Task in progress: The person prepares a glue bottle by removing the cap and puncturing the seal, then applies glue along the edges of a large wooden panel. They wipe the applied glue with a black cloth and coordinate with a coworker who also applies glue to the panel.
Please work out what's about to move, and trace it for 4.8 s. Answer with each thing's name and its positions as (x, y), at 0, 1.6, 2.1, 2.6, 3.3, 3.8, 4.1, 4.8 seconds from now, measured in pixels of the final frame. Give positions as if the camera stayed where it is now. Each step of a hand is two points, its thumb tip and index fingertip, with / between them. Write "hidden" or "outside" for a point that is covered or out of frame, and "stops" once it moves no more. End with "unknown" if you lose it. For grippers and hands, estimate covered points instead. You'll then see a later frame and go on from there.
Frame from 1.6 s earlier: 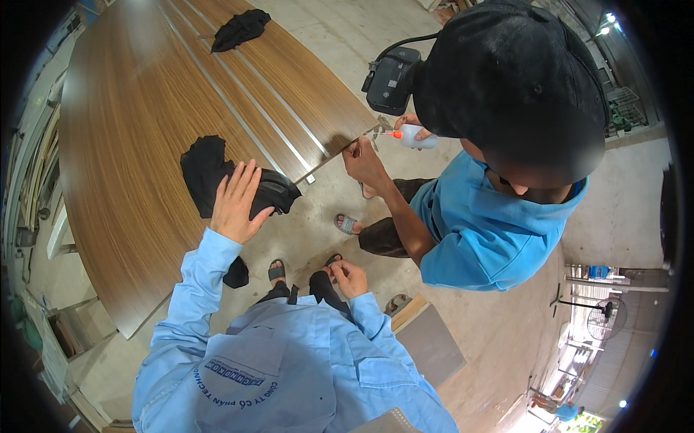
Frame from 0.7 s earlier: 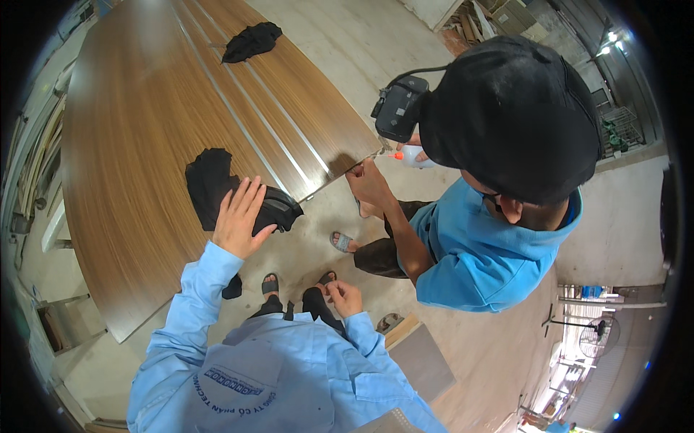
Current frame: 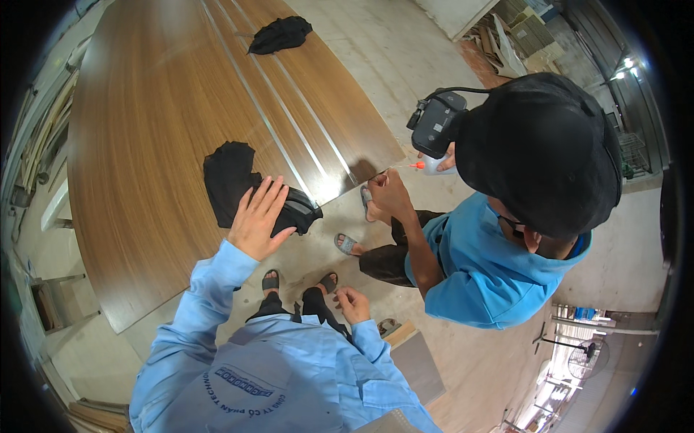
long black wiping cloth: (241, 186) (241, 186) (241, 186) (241, 186) (241, 186) (241, 186) (282, 206) (306, 203)
right hand: (339, 291)/(335, 293) (335, 295)/(332, 297) (335, 295)/(333, 297) (335, 294)/(332, 297) (334, 295)/(331, 298) (333, 295)/(331, 298) (334, 246)/(341, 229) (342, 192)/(337, 183)

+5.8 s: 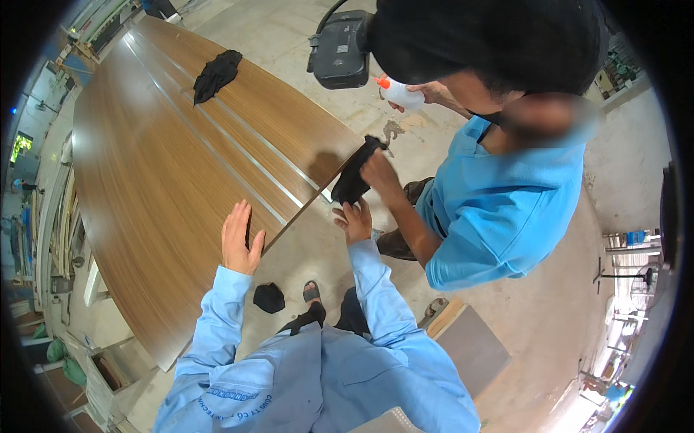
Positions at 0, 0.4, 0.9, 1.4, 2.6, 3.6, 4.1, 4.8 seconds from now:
long black wiping cloth: (352, 176) (348, 205) (348, 205) (348, 205) (348, 205) (246, 217) (342, 209) (309, 174)
left hand: (261, 233)/(249, 206) (241, 225)/(247, 229) (227, 214)/(236, 220) (228, 212)/(232, 207) (204, 242)/(261, 228) (190, 182)/(202, 174) (267, 261)/(263, 225) (245, 222)/(234, 194)
right hand: (346, 206)/(352, 195) (359, 281)/(357, 279) (356, 282)/(353, 282) (357, 282)/(354, 281) (258, 237)/(253, 227) (281, 233)/(278, 232) (364, 189)/(349, 185) (332, 158)/(313, 163)

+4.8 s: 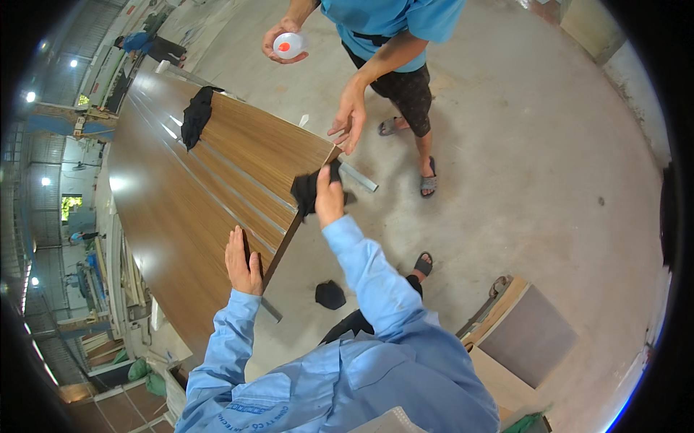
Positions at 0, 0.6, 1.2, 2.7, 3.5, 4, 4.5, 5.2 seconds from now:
long black wiping cloth: (310, 188) (322, 182) (347, 205) (299, 221) (254, 268) (256, 283) (247, 285) (206, 272)
thin metal scraper blade: hidden hidden hidden hidden hidden (245, 105) (358, 104) (375, 143)
left hand: (253, 253)/(239, 229) (251, 256)/(236, 233) (252, 256)/(238, 233) (268, 258)/(248, 220) (247, 281)/(228, 263) (257, 294)/(240, 276) (248, 293)/(232, 274) (204, 272)/(200, 260)
right hand: (325, 169)/(314, 175) (305, 169)/(304, 183) (331, 230)/(334, 215) (286, 232)/(257, 221) (249, 162)/(248, 152) (249, 107)/(249, 97) (371, 124)/(368, 111) (376, 162)/(381, 162)

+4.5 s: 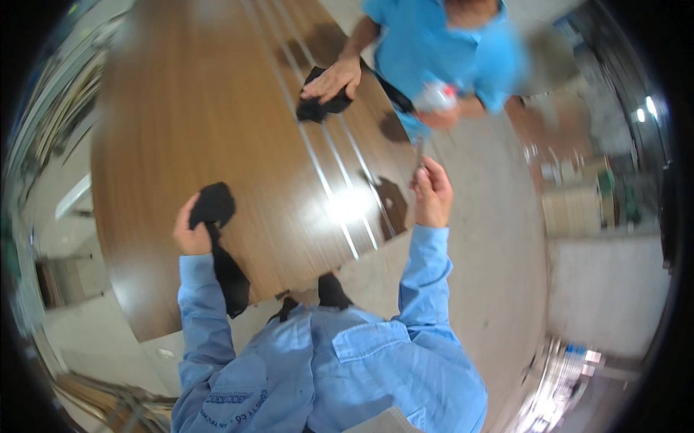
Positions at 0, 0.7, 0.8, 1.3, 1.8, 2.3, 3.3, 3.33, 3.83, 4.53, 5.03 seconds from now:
long black wiping cloth: (215, 216) (168, 180) (166, 180) (162, 177) (163, 177) (163, 176) (167, 177) (168, 177) (171, 171) (252, 170) (342, 124)
thin metal scraper blade: (420, 155) (394, 182) (373, 186) (393, 182) (373, 180) (400, 177) (396, 178) (400, 178) (386, 185) (381, 190) (362, 198)
left hand: (196, 223)/(196, 195) (157, 171)/(162, 157) (156, 171)/(161, 158) (150, 176)/(158, 157) (151, 173)/(158, 157) (150, 173)/(157, 156) (152, 177)/(159, 158) (152, 177)/(159, 158) (159, 174)/(166, 151) (237, 177)/(245, 145) (330, 127)/(339, 104)
right hand: (417, 173)/(420, 164) (386, 194)/(388, 197) (379, 194)/(383, 196) (385, 193)/(388, 196) (382, 189)/(385, 191) (387, 191)/(391, 195) (390, 191)/(393, 195) (389, 192)/(392, 196) (384, 195)/(385, 197) (385, 202)/(384, 199) (371, 220)/(370, 200)

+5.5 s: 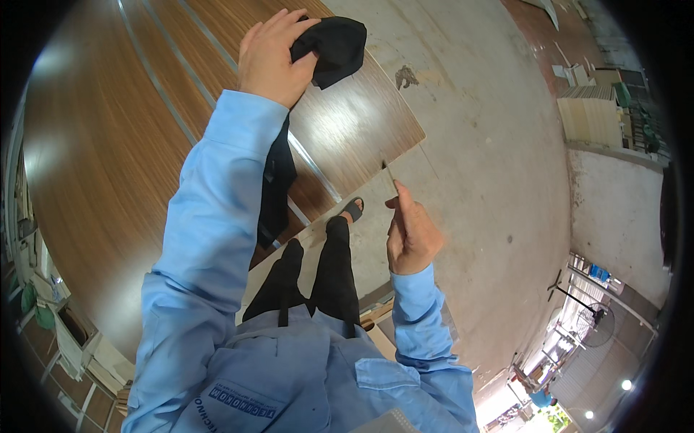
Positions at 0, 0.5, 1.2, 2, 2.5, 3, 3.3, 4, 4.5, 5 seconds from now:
long black wiping cloth: (329, 52) (329, 52) (329, 54) (269, 76) (370, 256) (382, 185) (388, 189) (366, 165) (365, 161) (365, 167)
thin metal scraper blade: (391, 179) (383, 182) (379, 179) (381, 142) (367, 153) (376, 150) (378, 151) (366, 135) stops
left hand: (307, 48)/(318, 19) (307, 53)/(310, 22) (310, 53)/(311, 22) (246, 85)/(245, 55) (354, 244)/(344, 247) (362, 168)/(355, 158) (361, 170)/(358, 161) (351, 161)/(349, 155) stops
right hand: (406, 210)/(404, 181) (406, 210)/(398, 182) (405, 204)/(405, 177) (413, 141)/(399, 134) (389, 128)/(377, 136) (391, 128)/(383, 138) (386, 127)/(382, 134) (383, 116)/(376, 125) stops

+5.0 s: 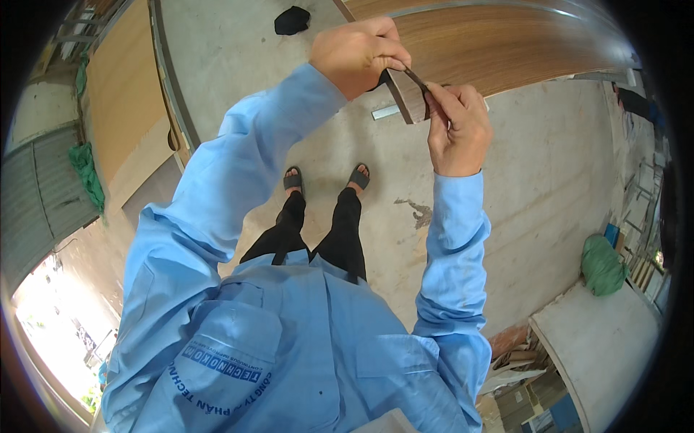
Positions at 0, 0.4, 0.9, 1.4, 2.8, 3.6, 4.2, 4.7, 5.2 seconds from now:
long black wiping cloth: (381, 79) (371, 93) (380, 85) (370, 85) (386, 135) (409, 179) (372, 175) (401, 52) (426, 96)
thin metal scraper blade: (418, 81) (407, 93) (414, 91) (419, 76) hidden (458, 98) (434, 65) (490, 27) (479, 20)
left hand: (393, 68)/(395, 66) (401, 66)/(404, 65) (399, 68)/(400, 67) (399, 61)/(399, 59) (401, 90)/(402, 94) (424, 142)/(432, 141) (379, 159)/(378, 140) (423, 71)/(404, 77) (419, 73)/(410, 79)
right hand: (431, 104)/(429, 93) (431, 105)/(427, 93) (429, 112)/(427, 99) (428, 93)/(429, 83) (416, 101)/(416, 89) (450, 95)/(442, 84) (457, 80)/(441, 71) (496, 39)/(502, 35) (488, 32)/(493, 28)

